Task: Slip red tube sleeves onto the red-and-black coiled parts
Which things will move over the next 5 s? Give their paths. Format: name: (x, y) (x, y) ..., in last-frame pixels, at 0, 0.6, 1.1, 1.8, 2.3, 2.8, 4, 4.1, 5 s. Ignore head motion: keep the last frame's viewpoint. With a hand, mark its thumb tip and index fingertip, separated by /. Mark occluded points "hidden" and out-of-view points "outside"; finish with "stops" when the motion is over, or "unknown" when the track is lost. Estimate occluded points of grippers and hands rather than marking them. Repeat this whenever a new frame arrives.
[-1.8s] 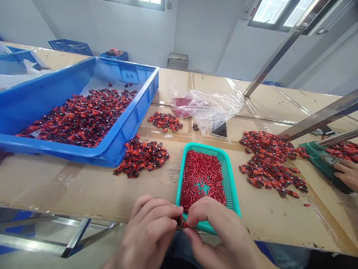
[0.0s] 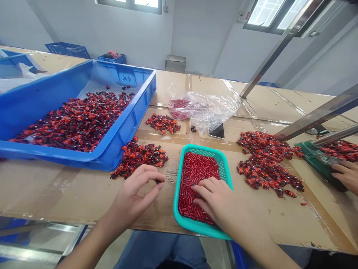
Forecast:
red-and-black coiled part: (160, 182) (175, 205) (185, 225) (234, 177) hidden hidden hidden hidden hidden
red-and-black coiled part: hidden hidden hidden hidden (160, 186) (167, 200) outside (211, 244) hidden
left hand: (158, 181)/(165, 180) (171, 206)/(175, 203) (178, 224)/(171, 248) (161, 180)/(165, 181) (161, 185)/(164, 184) (164, 203)/(169, 196) unknown
right hand: (196, 195)/(192, 191) (202, 202)/(192, 201) (194, 229)/(190, 233) (232, 185)/(230, 178) (203, 197)/(198, 189) (194, 197)/(191, 199) outside/(185, 268) (213, 255)/(198, 233) (207, 195)/(204, 203)

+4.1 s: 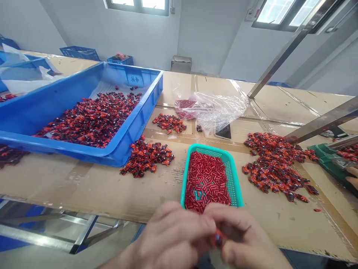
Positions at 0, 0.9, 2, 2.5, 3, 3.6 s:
red-and-black coiled part: hidden hidden hidden hidden (175, 172) (184, 204)
right hand: (221, 248)/(205, 228) (213, 194)/(210, 201) (194, 256)/(189, 248) (246, 176)/(248, 171) (209, 192)/(208, 198) (212, 194)/(210, 201)

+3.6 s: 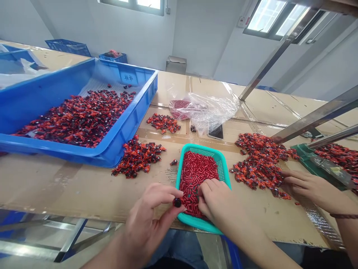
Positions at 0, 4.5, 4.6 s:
red-and-black coiled part: (177, 203) (203, 253) (203, 253)
left hand: (176, 206)/(177, 200) (197, 255)/outside (199, 255)/outside

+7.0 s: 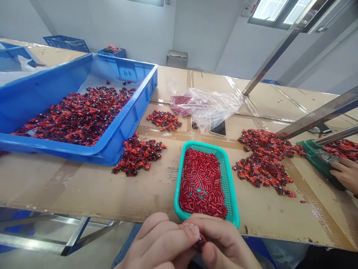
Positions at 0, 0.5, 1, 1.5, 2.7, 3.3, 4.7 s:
red-and-black coiled part: (200, 241) (246, 173) hidden hidden hidden hidden hidden
red-and-black coiled part: hidden hidden (153, 172) (162, 199) (208, 230) hidden hidden
red-and-black coiled part: hidden hidden hidden hidden hidden (160, 171) (189, 241)
right hand: (201, 258)/(182, 227) (240, 178)/(239, 171) (214, 190)/(209, 182) (205, 185)/(208, 191) (204, 236)/(196, 230) (218, 185)/(213, 177) (176, 262)/(173, 241)

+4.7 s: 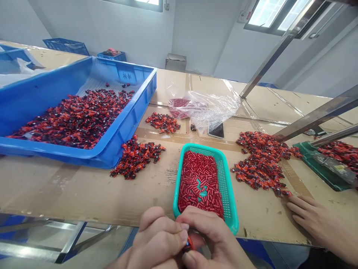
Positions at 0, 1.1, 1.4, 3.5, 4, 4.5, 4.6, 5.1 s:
red-and-black coiled part: hidden hidden (217, 186) (198, 244) (202, 242) (208, 237) (219, 209) (234, 171)
right hand: (175, 266)/(173, 245) (215, 146)/(216, 140) (221, 183)/(217, 182) (199, 260)/(199, 227) (202, 260)/(183, 249) (212, 248)/(189, 240) (223, 207)/(205, 201) (233, 177)/(231, 170)

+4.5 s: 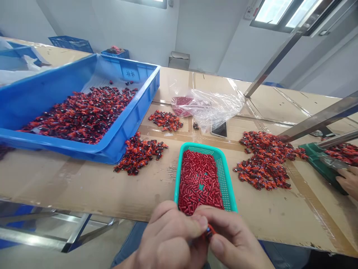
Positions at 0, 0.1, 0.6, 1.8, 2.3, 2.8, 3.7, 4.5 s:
red-and-black coiled part: (209, 232) (220, 206) (236, 169) hidden hidden hidden hidden hidden
red-and-black coiled part: hidden hidden (168, 142) (168, 142) (168, 142) (171, 153) (175, 177) (187, 214)
red tube sleeve: hidden hidden hidden hidden hidden hidden (189, 182) (191, 216)
left hand: (201, 228)/(198, 251) (193, 209)/(190, 212) (160, 155)/(161, 160) (172, 208)/(169, 237) (179, 232)/(189, 250) (175, 146)/(173, 145) (175, 180)/(168, 175) (175, 209)/(167, 235)
right hand: (213, 242)/(190, 234) (224, 204)/(206, 198) (235, 176)/(233, 168) (189, 225)/(194, 226) (192, 253)/(182, 239) (251, 164)/(248, 164) (198, 183)/(194, 187) (191, 224)/(196, 227)

